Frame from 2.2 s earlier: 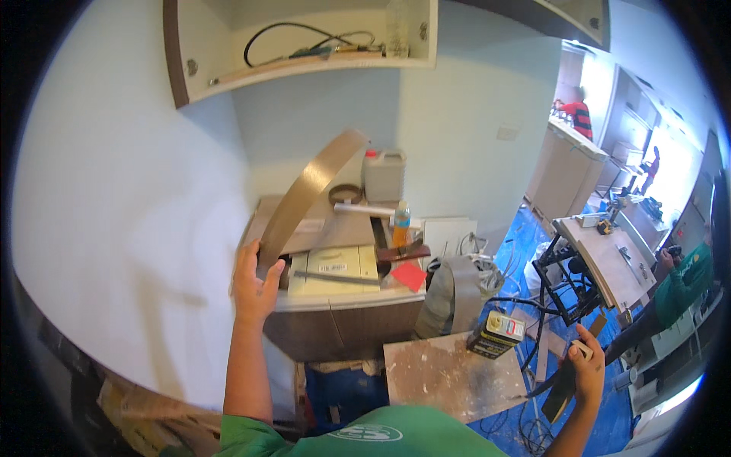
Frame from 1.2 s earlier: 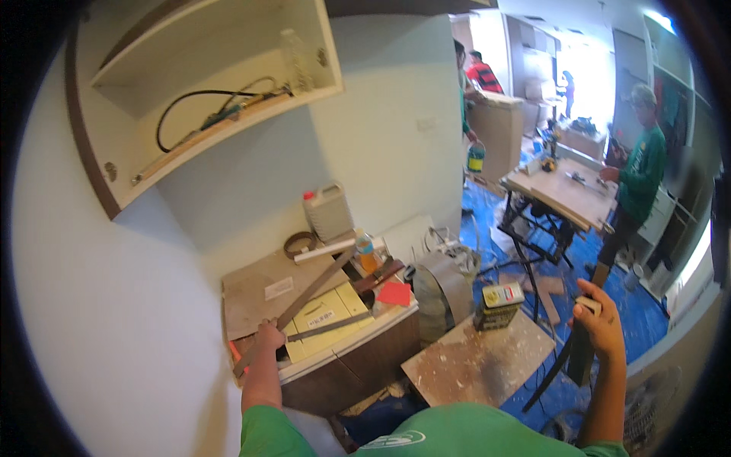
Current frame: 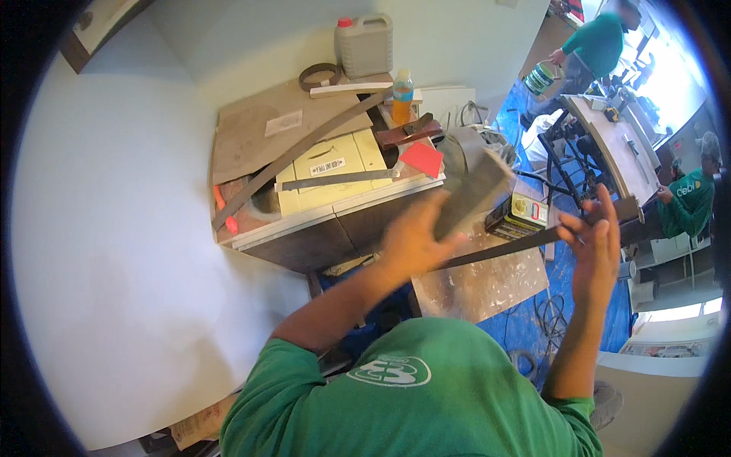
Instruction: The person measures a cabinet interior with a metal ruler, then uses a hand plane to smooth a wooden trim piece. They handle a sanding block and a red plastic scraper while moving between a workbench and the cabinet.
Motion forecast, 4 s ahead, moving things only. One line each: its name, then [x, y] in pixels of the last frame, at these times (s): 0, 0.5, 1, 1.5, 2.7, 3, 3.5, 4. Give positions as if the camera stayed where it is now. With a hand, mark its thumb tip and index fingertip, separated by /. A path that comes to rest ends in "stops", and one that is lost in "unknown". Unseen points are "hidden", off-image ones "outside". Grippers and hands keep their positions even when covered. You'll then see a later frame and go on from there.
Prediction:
brown edge banding strip: [531, 241] [584, 283] [598, 319] [607, 319] [665, 240] [666, 241] [634, 238] [614, 144]
dark rectangular sanding block: [471, 197] [356, 128] [361, 131] [356, 133] stops
left hand: [461, 240]/[441, 194] [353, 147]/[339, 132] [356, 148]/[337, 133] [425, 341]/[417, 341] [365, 201]/[360, 194] [330, 170]/[311, 158] [317, 168]/[299, 156] [311, 181]/[288, 168]
right hand: [608, 220]/[602, 191] [642, 272]/[645, 249] [645, 303]/[651, 287] [643, 307]/[645, 291] unknown

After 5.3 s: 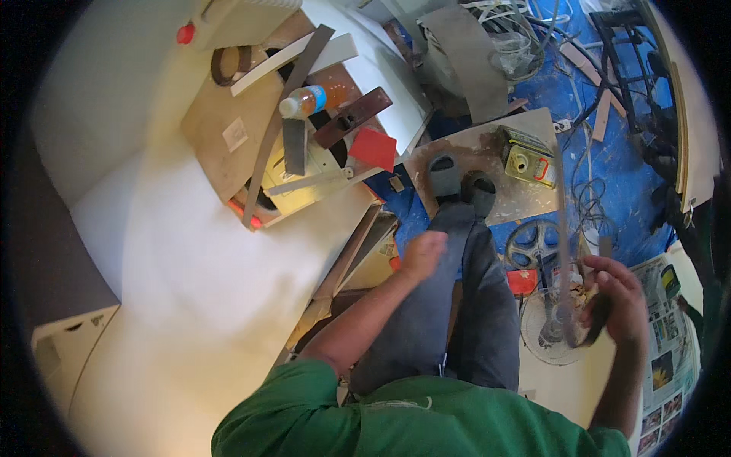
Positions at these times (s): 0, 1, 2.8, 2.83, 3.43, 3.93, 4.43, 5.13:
brown edge banding strip: [565, 268] [337, 205] [342, 177] stops
red plastic scraper: [372, 149] [372, 149] [477, 112] [476, 124] [479, 177] [449, 189] [433, 206] [450, 229]
left hand: [444, 246]/[445, 237] [289, 239]/[283, 226] [342, 189]/[325, 170] [364, 188]/[347, 166] [445, 177]/[449, 179] [437, 190]/[451, 192] [415, 216]/[433, 213] [444, 214]/[454, 215]
right hand: [605, 272]/[592, 257] [431, 159]/[441, 138] [492, 128]/[491, 137] [491, 133]/[491, 143] [499, 184]/[502, 191] [471, 220]/[465, 203] [473, 183]/[469, 189] [472, 201]/[470, 221]

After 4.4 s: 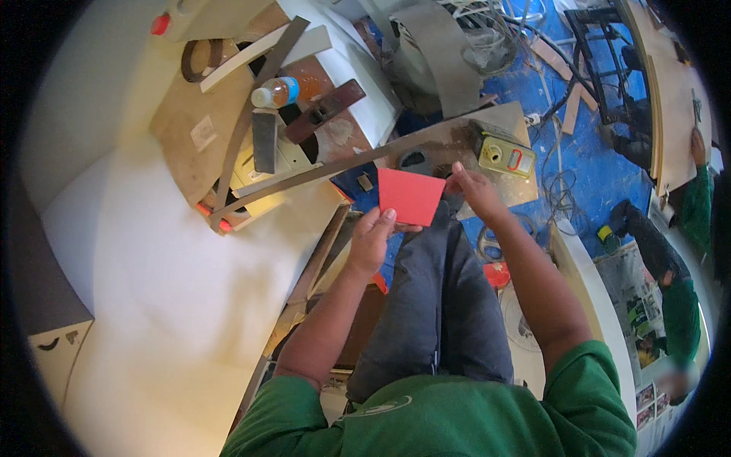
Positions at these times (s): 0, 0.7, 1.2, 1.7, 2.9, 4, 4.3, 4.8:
dark rectangular sanding block: [265, 142] [265, 142] [265, 142] [265, 142] [243, 167] [531, 356] [578, 334] [608, 306]
red plastic scraper: [410, 197] [430, 219] [344, 165] [337, 150] stops
left hand: [392, 207]/[410, 204] [422, 205]/[432, 206] [331, 161]/[338, 154] [326, 172]/[317, 172] [261, 175]/[227, 163] [467, 357]/[481, 330] [325, 289]/[318, 295] [287, 268]/[299, 274]
right hand: [450, 174]/[444, 180] [451, 190]/[449, 211] [480, 220]/[484, 221] [509, 248]/[510, 247] [499, 289]/[499, 286] [532, 369]/[530, 327] [587, 350]/[586, 314] [617, 329]/[617, 293]

